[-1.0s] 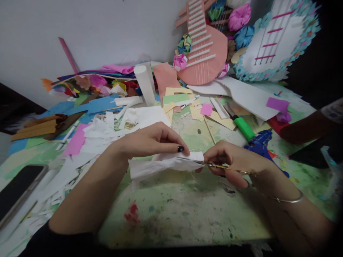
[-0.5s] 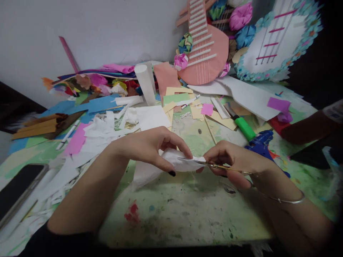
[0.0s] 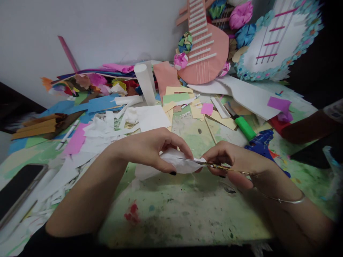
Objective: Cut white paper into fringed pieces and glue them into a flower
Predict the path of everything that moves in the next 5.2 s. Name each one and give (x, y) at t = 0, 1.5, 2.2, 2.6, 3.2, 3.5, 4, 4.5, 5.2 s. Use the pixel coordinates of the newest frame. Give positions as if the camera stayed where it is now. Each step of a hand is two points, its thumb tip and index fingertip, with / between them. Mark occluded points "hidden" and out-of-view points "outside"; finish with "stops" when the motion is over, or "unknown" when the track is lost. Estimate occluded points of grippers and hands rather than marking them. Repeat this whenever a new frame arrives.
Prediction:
left hand: (177, 173)/(193, 164) (176, 174)/(192, 163) (176, 172)/(192, 161) (175, 173)/(191, 161) (175, 172)/(190, 161) (174, 172)/(190, 160) (173, 172)/(189, 161) (173, 170)/(190, 160) (179, 171)/(200, 160)
right hand: (213, 182)/(205, 177) (217, 192)/(209, 183) (217, 180)/(202, 180) (216, 182)/(205, 183) (212, 184)/(203, 182) (211, 184)/(212, 186) (211, 185)/(208, 184) (209, 182)/(207, 179) (213, 190)/(216, 182)

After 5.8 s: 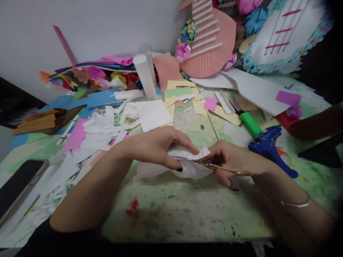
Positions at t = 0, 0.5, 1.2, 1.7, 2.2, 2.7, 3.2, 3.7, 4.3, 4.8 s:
gold-handled scissors: (213, 165) (213, 166) (212, 166) (211, 162) (211, 163) (211, 162) (209, 164) (206, 163) (206, 164) (206, 158)
narrow white paper strip: (190, 153) (190, 153) (190, 154) (189, 149) (188, 146) (188, 145) (189, 146) (189, 147) (190, 148) (190, 141)
left hand: (182, 168)/(203, 155) (182, 169)/(203, 155) (183, 169)/(203, 155) (182, 167)/(201, 151) (183, 166)/(202, 148) (185, 164)/(203, 144) (187, 166)/(205, 144) (186, 169)/(206, 146) (187, 171)/(207, 147) (183, 163)/(201, 138)
right hand: (211, 189)/(214, 182) (209, 188)/(205, 179) (209, 189)/(213, 181) (205, 180)/(210, 177) (209, 184)/(205, 177) (207, 180)/(202, 176) (203, 183)/(207, 178) (200, 182)/(203, 178) (200, 183)/(200, 178) (199, 173)/(204, 171)

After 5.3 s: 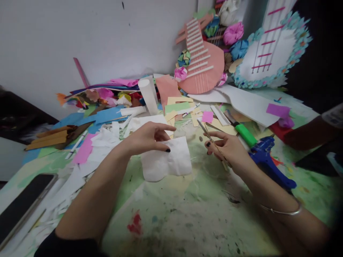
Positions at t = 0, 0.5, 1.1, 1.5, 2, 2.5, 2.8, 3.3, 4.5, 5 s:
gold-handled scissors: (213, 144) (210, 136) (205, 140) (211, 144) stops
white tissue paper sheet: (167, 160) (184, 147) (175, 163) (173, 160) (171, 158) (172, 161) (172, 161) (172, 163) stops
narrow white paper strip: (189, 144) (188, 136) stops
left hand: (171, 149)/(177, 129) (169, 141)/(173, 144) (155, 171)/(162, 174) (157, 177)/(161, 178) (157, 176)/(159, 178) (155, 176)/(154, 175) (156, 172)/(157, 168) (158, 179)/(159, 173) (158, 174)/(160, 173) (161, 180)/(158, 184)
right hand: (203, 140)/(203, 138) (208, 143)/(211, 133) (199, 156)/(197, 152) (179, 180)/(175, 178) (186, 172)/(185, 176) (189, 172)/(187, 173) (189, 170)/(188, 167) (189, 174)/(187, 172) (190, 173)/(190, 174) (190, 178)/(193, 182)

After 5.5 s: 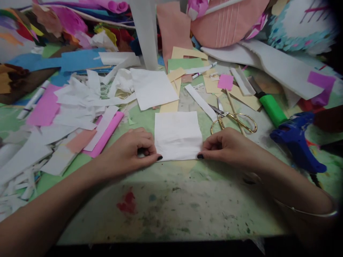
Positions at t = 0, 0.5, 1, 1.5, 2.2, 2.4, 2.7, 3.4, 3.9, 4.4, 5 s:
left hand: (160, 154)/(152, 161) (159, 152)/(151, 159) (159, 153)/(150, 158) (157, 153)/(150, 158) (156, 157)/(179, 160) (155, 160)/(172, 161) (155, 161)/(160, 163) (157, 164)/(162, 168) (161, 166)/(179, 160) (160, 163)/(180, 161) (158, 164)/(183, 161)
right hand: (201, 154)/(205, 160) (200, 154)/(206, 159) (201, 154)/(209, 158) (201, 154)/(208, 158) (202, 154)/(209, 157) (203, 155)/(209, 157) (203, 155)/(208, 158) (197, 157)/(187, 158) (186, 173)/(185, 172) (200, 153)/(203, 160) (202, 152)/(207, 159)

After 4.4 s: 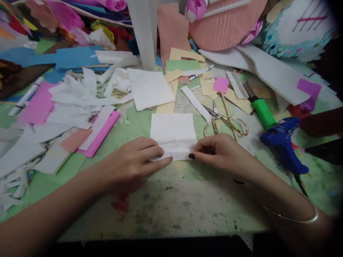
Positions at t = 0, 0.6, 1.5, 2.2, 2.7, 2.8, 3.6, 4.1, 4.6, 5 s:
gold-handled scissors: (221, 119) (221, 119) (221, 119) (221, 119) (221, 119) (221, 119) (221, 119) (217, 124) (220, 125) (229, 121)
white tissue paper sheet: (173, 136) (173, 136) (174, 137) (172, 135) (167, 152) (165, 154) (121, 112) (150, 126) (151, 131) (143, 133)
left hand: (154, 163)/(173, 161) (152, 164)/(177, 161) (157, 163)/(166, 161) (161, 160)/(167, 158) (160, 146)/(158, 148) (159, 143)/(156, 146) (75, 105)/(72, 94) (169, 139)/(165, 133) (173, 119)/(168, 108) (168, 124)/(164, 113)
right hand: (193, 154)/(196, 160) (195, 153)/(200, 160) (189, 159)/(185, 160) (178, 161)/(176, 158) (190, 148)/(186, 151) (191, 148)/(188, 150) (224, 118)/(221, 120) (219, 128)/(222, 121) (223, 131)/(232, 117) (227, 118)/(237, 104)

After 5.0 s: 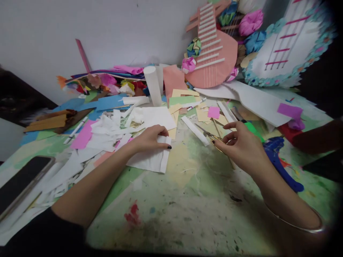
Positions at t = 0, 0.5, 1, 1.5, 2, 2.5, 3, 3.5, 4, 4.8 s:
gold-handled scissors: (219, 143) (206, 156) (206, 160) (211, 160) (211, 167) (209, 177) (208, 179) (209, 180) (209, 181) (205, 180)
white tissue paper sheet: (151, 154) (160, 140) (163, 133) (169, 143) (168, 146) (181, 161) (176, 164) (182, 168) (181, 169) (180, 167)
left hand: (171, 146)/(168, 138) (161, 124)/(159, 124) (156, 118)/(154, 116) (161, 134)/(153, 130) (160, 144)/(167, 126) (176, 163)/(182, 163) (177, 165)/(179, 169) (183, 169)/(185, 171) (183, 169)/(186, 174) (181, 166)/(182, 170)
right hand: (215, 140)/(222, 129) (220, 154)/(190, 166) (225, 160)/(182, 170) (232, 165)/(187, 166) (223, 178)/(185, 168) (218, 201)/(182, 175) (220, 207)/(196, 176) (212, 207)/(194, 175) (210, 217)/(197, 178) (200, 206)/(196, 175)

